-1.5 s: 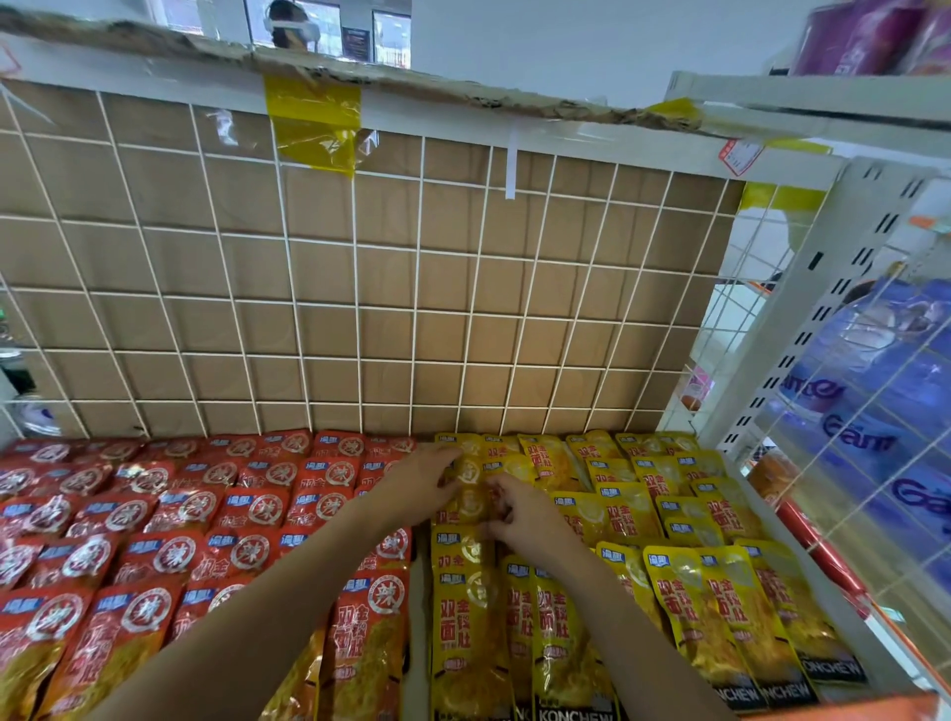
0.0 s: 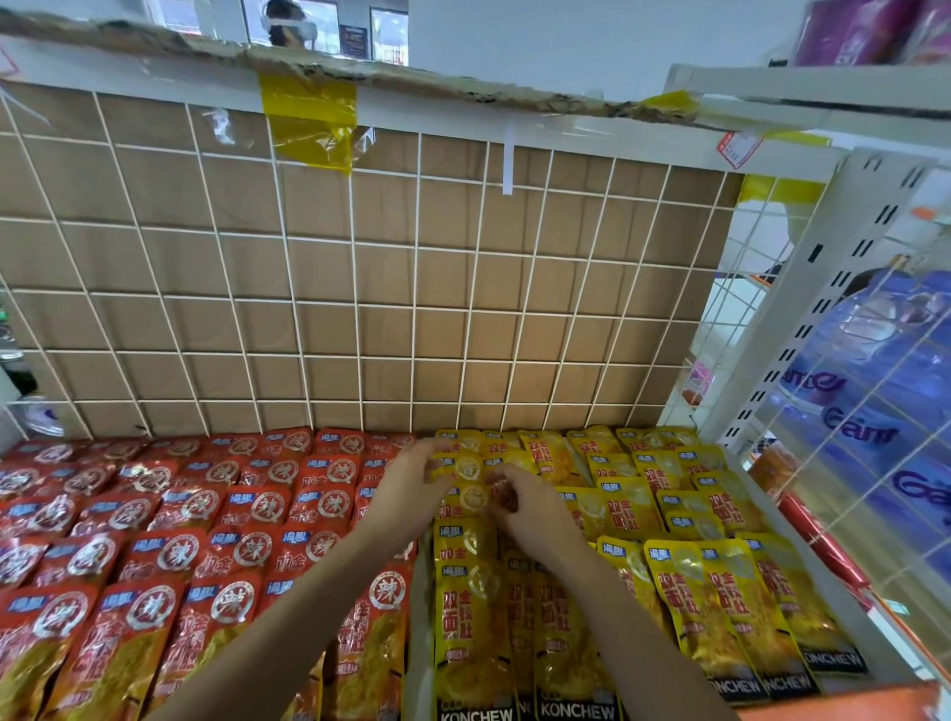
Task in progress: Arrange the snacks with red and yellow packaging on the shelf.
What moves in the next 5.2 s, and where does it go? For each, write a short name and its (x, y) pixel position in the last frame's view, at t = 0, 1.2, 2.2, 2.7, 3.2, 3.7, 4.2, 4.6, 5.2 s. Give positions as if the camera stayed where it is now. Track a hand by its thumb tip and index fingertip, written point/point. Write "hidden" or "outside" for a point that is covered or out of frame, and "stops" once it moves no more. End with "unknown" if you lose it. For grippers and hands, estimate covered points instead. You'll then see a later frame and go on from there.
yellow KONCHEW snack packet: hidden (527, 533) (527, 533) (527, 533) (529, 532) (528, 527) (524, 511) (526, 510) (543, 517)
left hand: (448, 472)/(454, 442) (482, 492)/(483, 457) (521, 498)/(488, 458) (515, 499)/(489, 457) (524, 529)/(511, 482) (537, 594)/(532, 558) (536, 591)/(530, 557) (535, 591)/(531, 552) (519, 584)/(517, 550)
right hand: (481, 498)/(479, 472) (535, 489)/(534, 482) (517, 448)/(518, 451) (518, 452)/(517, 453) (538, 498)/(546, 493) (526, 497)/(541, 501) (528, 475)/(544, 483) (526, 476)/(539, 480) (548, 565)/(556, 544)

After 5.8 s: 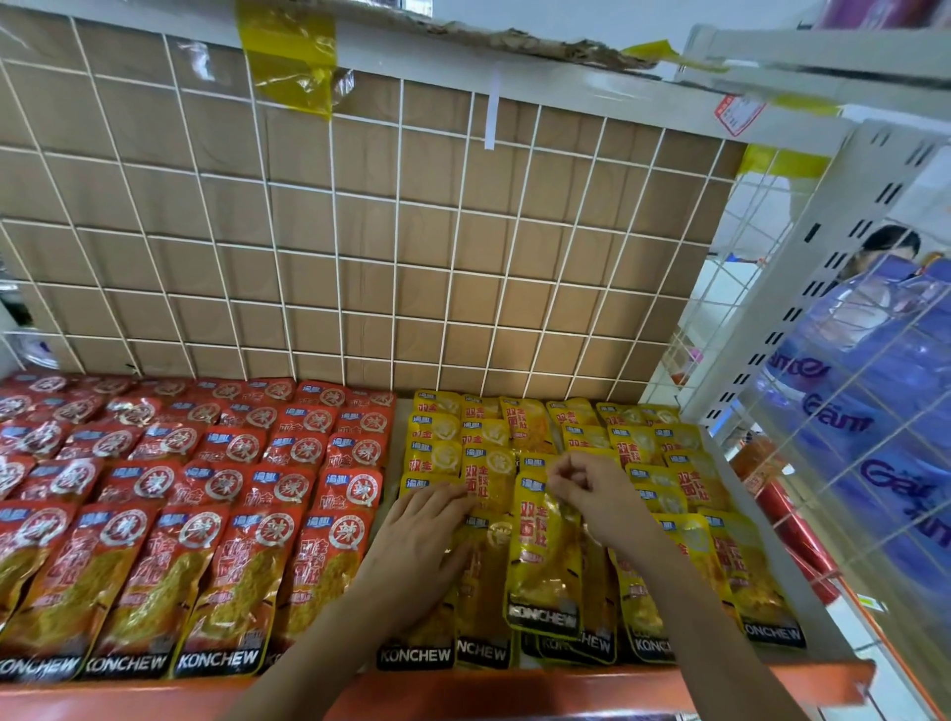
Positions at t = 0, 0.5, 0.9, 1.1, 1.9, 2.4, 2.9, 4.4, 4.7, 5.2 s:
yellow KONCHEW snack packet: (545, 550) (590, 567) (586, 581) (586, 581) (586, 581) (592, 569) (591, 553) (501, 579) (499, 581) (474, 584)
yellow KONCHEW snack packet: (484, 589) (484, 589) (487, 589) (488, 561) (506, 558) stops
left hand: (475, 539)/(479, 501) (474, 541)/(469, 494) (466, 528)/(451, 512) (464, 529)/(448, 502) (479, 538)/(477, 515) (591, 551)/(561, 472) (581, 494)/(575, 483) (504, 598)/(495, 537) (496, 612)/(496, 542) (508, 579)/(479, 524)
right hand: (546, 480)/(547, 486) (554, 476)/(557, 471) (482, 518)/(504, 509) (491, 486)/(504, 488) (551, 456)/(553, 458) (610, 507)/(611, 490) (621, 519)/(614, 501) (559, 533)/(564, 518) (555, 528)/(559, 520) (518, 484)/(512, 465)

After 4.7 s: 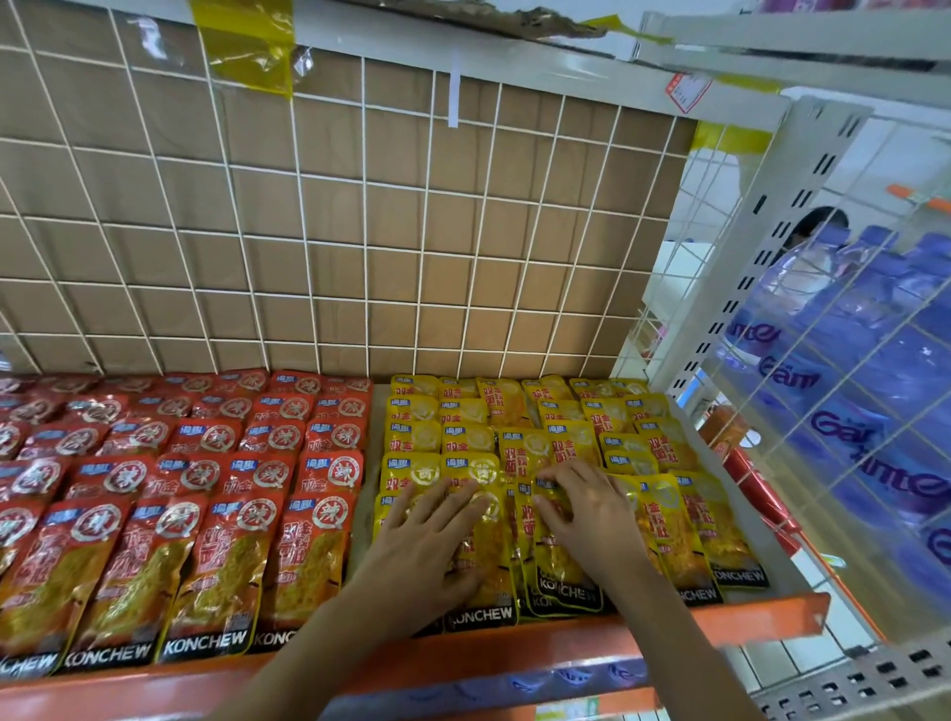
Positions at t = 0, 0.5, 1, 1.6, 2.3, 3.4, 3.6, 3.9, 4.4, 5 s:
yellow KONCHEW snack packet: (484, 556) (463, 558) stops
yellow KONCHEW snack packet: (473, 470) (473, 470) (509, 452) (490, 462) (484, 469) stops
left hand: (482, 578)/(479, 515) (492, 546)/(462, 499) (498, 557)/(472, 500) (499, 554)/(472, 499) (478, 507)/(457, 482) (502, 425)/(491, 387) (506, 422)/(497, 386) (509, 421)/(493, 384) (511, 415)/(479, 377) (501, 420)/(485, 379)
right hand: (536, 495)/(539, 489) (498, 457)/(492, 440) (481, 458)/(481, 449) (486, 459)/(486, 450) (491, 427)/(491, 409) (513, 431)/(522, 422) (518, 425)/(520, 425) (525, 404)/(527, 406) (508, 392)/(507, 396) (506, 396)/(508, 397)

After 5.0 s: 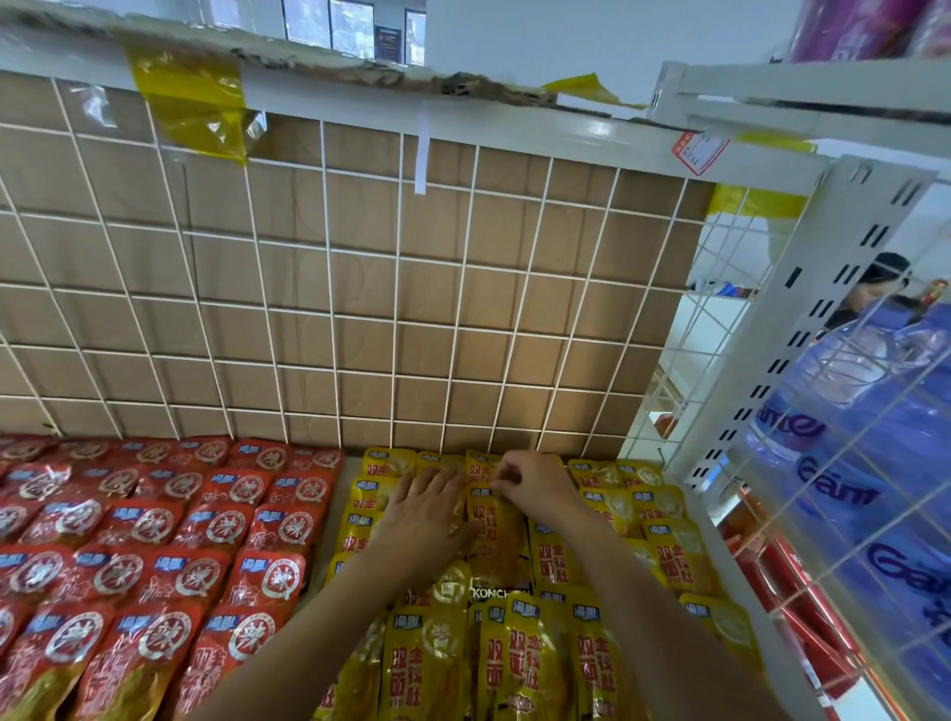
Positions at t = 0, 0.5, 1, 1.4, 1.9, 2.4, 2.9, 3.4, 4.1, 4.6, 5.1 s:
yellow KONCHEW snack packet: (498, 538) (498, 538) (498, 539) (498, 536) (497, 538) (500, 535) (500, 535) (500, 535) (500, 535) (508, 509) (501, 507)
yellow KONCHEW snack packet: (533, 662) (533, 662) (533, 662) (533, 662) (533, 662) (533, 662) (531, 684) stops
yellow KONCHEW snack packet: hidden hidden hidden hidden hidden hidden hidden (480, 658) (486, 654) (516, 598) (516, 598)
left hand: (480, 513)/(467, 459) (485, 511)/(478, 467) (484, 510)/(482, 461) (484, 510)/(480, 457) (485, 515)/(484, 459) (500, 548)/(504, 529) (503, 599)/(522, 579) (494, 595)/(497, 564) (502, 562)/(496, 552) (492, 510)/(487, 508) (486, 495)/(474, 498)
right hand: (490, 479)/(491, 482) (495, 477)/(499, 477) (493, 482)/(498, 482) (492, 476)/(494, 479) (490, 475)/(496, 476) (531, 535)/(529, 526) (520, 596)/(510, 576) (523, 601)/(526, 608) stops

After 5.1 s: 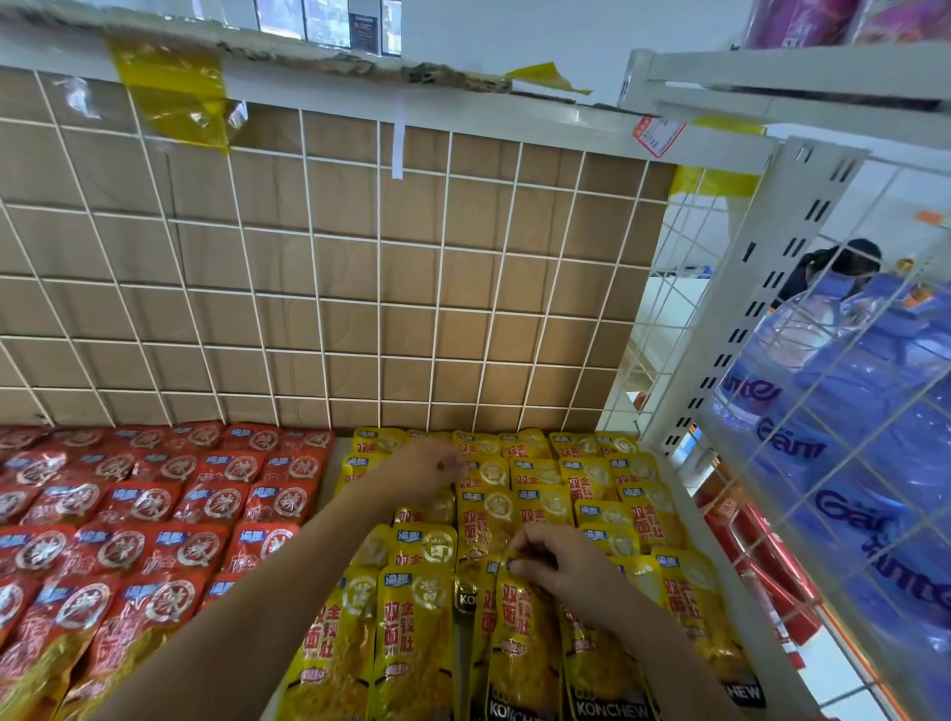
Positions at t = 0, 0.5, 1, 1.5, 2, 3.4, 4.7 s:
yellow KONCHEW snack packet: (525, 642) (525, 643) (525, 644) (524, 645) (523, 644) (523, 631) (493, 651)
yellow KONCHEW snack packet: (483, 632) (483, 632) (483, 632) (483, 632) (483, 632) (474, 587) (483, 539)
left hand: (471, 466)/(460, 470) (485, 492)/(478, 471) (487, 560)/(519, 520) (491, 545)/(506, 503) (465, 633)/(448, 567) (482, 511)/(481, 507) (484, 502)/(479, 502)
right hand: (504, 559)/(508, 560) (504, 560)/(509, 562) (504, 561)/(507, 563) (504, 561)/(506, 565) (502, 556)/(499, 552) (513, 541)/(506, 537) (492, 552)/(493, 534)

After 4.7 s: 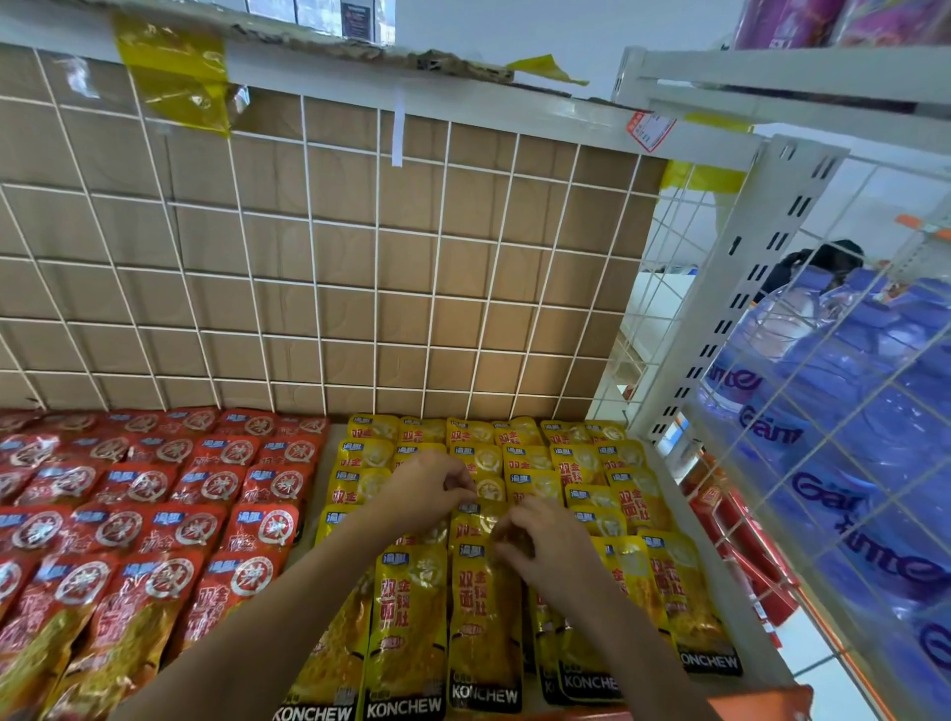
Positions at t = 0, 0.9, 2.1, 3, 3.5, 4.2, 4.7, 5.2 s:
left hand: (477, 486)/(472, 486) (449, 537)/(455, 490) (473, 641)/(465, 557) (496, 665)/(494, 575) (497, 663)/(493, 574) (496, 666)/(496, 575) (495, 663)/(495, 578) (492, 693)/(499, 584)
right hand: (485, 531)/(486, 516) (487, 527)/(476, 524) (491, 504)/(489, 486) (484, 497)/(476, 488) (479, 509)/(472, 499) (476, 516)/(476, 506) (480, 511)/(477, 506) (479, 509)/(479, 504)

